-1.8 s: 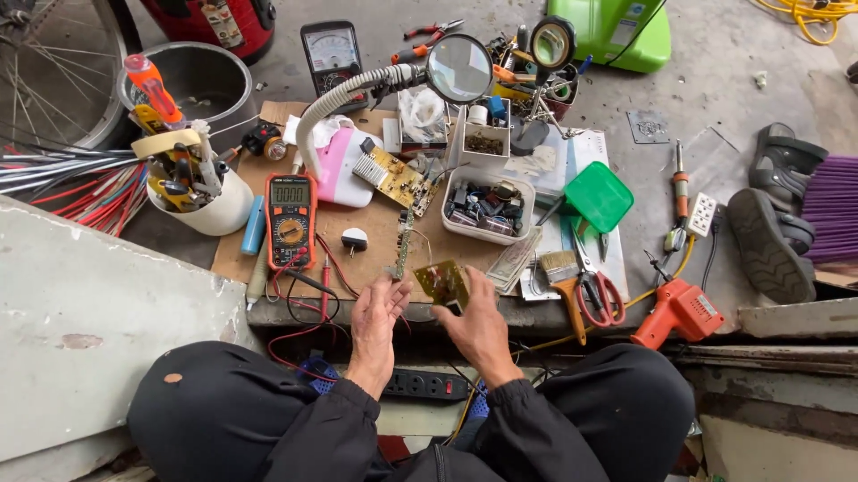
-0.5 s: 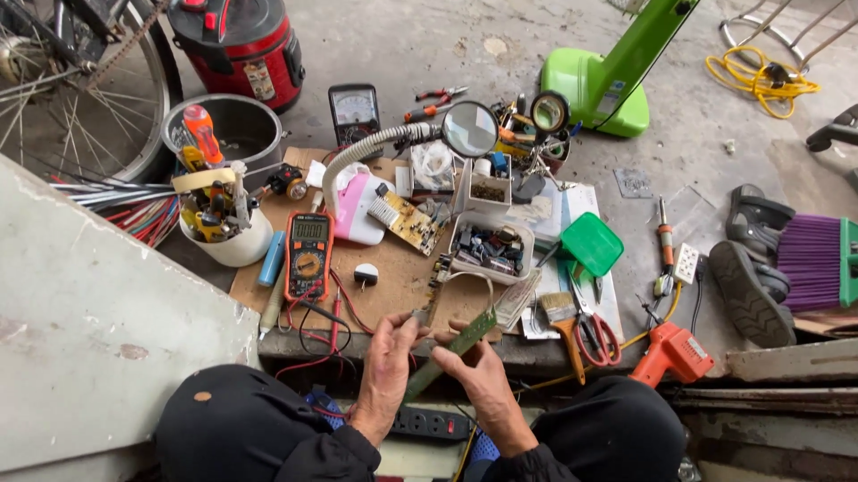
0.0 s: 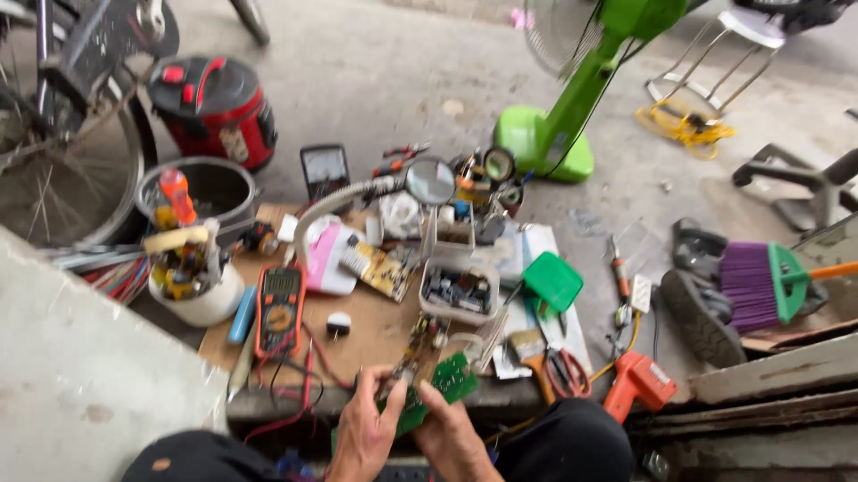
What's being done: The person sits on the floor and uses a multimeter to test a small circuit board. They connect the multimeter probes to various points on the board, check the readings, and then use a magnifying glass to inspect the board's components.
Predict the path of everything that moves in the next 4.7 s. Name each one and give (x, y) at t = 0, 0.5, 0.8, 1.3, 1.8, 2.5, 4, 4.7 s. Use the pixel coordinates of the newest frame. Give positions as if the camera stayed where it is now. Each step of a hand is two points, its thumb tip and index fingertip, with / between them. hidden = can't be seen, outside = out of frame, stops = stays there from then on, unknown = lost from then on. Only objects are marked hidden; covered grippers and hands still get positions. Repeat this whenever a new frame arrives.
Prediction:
long green circuit board: (418, 399) (413, 371) (394, 357) (371, 355) (353, 350) (330, 331) (322, 315) (298, 344)
small tan and green circuit board: (426, 341) (464, 349) (474, 337) (459, 339) (435, 337) (387, 312) (385, 311) (386, 346)
black and gold magnifying glass with clip stand: (497, 165) (497, 165) (497, 165) (497, 165) (497, 165) (497, 165) (580, 164) (386, 342)
left hand: (401, 390)/(390, 374) (415, 383)/(415, 357) unknown
right hand: (423, 391)/(410, 366) (437, 354)/(422, 338) (461, 328)/(443, 317) (448, 330)/(425, 314) (420, 322)/(406, 328) (386, 369)/(375, 370) (576, 230)/(553, 234) (419, 412)/(414, 376)

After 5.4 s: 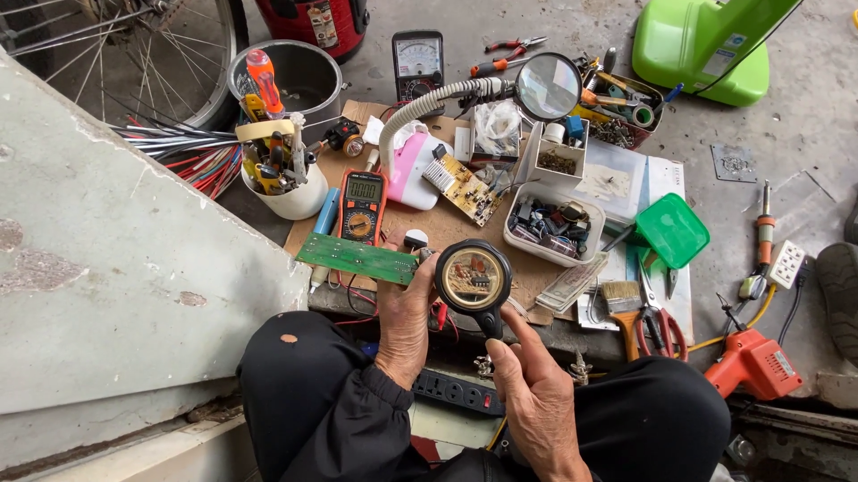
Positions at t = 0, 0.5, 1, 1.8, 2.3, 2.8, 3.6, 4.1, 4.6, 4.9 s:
right hand: (495, 350)/(503, 306) (490, 357)/(500, 311) (489, 358)/(500, 315) (488, 358)/(489, 320) (489, 358)/(491, 320) (493, 358)/(492, 322) (496, 363)/(496, 326) (498, 367)/(499, 334) stops

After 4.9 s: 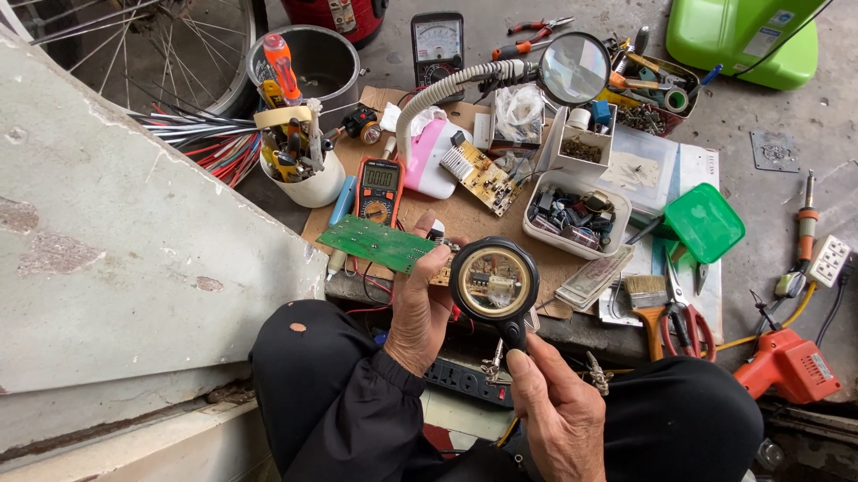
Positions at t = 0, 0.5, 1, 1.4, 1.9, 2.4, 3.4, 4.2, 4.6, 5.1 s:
long green circuit board: (397, 248) (397, 247) (398, 247) (387, 245) (399, 249) (405, 254) (420, 256) (398, 278) (403, 301) (394, 279)
small tan and green circuit board: (485, 277) (486, 278) (479, 269) (465, 266) (472, 272) (478, 276) (488, 279) (473, 297) (481, 320) (466, 291)
black and gold magnifying glass with clip stand: (495, 278) (496, 281) (578, 283) (778, 105) (735, 81) (714, 81) (703, 94) stops
left hand: (439, 252)/(432, 212) (438, 253)/(432, 209) (436, 252)/(430, 208) (427, 252)/(425, 212) (438, 251)/(437, 216) (446, 257)/(440, 226) (456, 256)/(452, 234) (436, 278)/(429, 252) (447, 303)/(433, 266) (427, 275)/(424, 254)
right hand: (515, 366)/(515, 330) (516, 366)/(517, 330) (600, 369)/(592, 365) (701, 197)/(692, 181) (696, 134)/(699, 132) (685, 133)/(692, 130) (668, 162)/(688, 147) (593, 178)/(589, 175) (588, 178)/(591, 180) (597, 177)/(599, 174)

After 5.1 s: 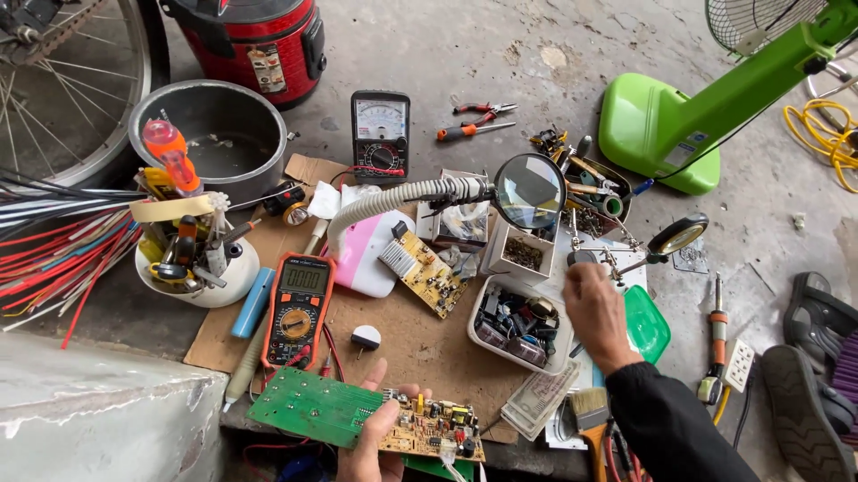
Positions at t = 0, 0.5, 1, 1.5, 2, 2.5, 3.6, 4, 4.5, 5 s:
long green circuit board: (342, 412) (336, 440) (352, 425) (377, 457) (378, 456) (388, 449) stops
small tan and green circuit board: (432, 427) (431, 450) (447, 447) outside outside outside (496, 459) (496, 455) (495, 453) (490, 445)
left hand: (385, 412)/(379, 370) (389, 424)/(369, 386) (404, 435)/(391, 374) (426, 480)/(420, 402) outside/(425, 401) (428, 465)/(426, 406) (417, 442)/(400, 398) (418, 444)/(396, 395) (413, 441)/(398, 395) (410, 436)/(398, 393)
right hand: (568, 281)/(571, 278) (484, 221)/(483, 224) (511, 405)/(490, 393) outside/(470, 476) outside/(478, 469) outside/(461, 454) (527, 456)/(500, 433) (523, 452)/(495, 435) (516, 454)/(495, 439) (502, 452)/(490, 439)

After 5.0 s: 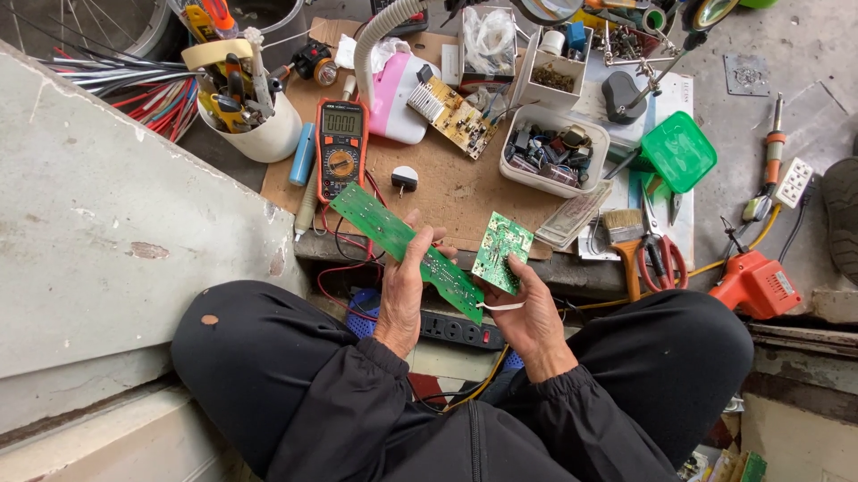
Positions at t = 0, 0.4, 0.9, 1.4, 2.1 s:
small tan and green circuit board: (501, 252) (501, 259) (493, 247) (455, 196) (463, 190)
left hand: (424, 233)/(415, 214) (424, 231)/(417, 215) (406, 234)/(408, 224) (399, 245)/(394, 243) (405, 243)/(400, 242)
right hand: (514, 259)/(504, 256) (508, 258)/(502, 254) (494, 243)/(499, 233) (463, 200)/(463, 188) (528, 210)/(533, 193)

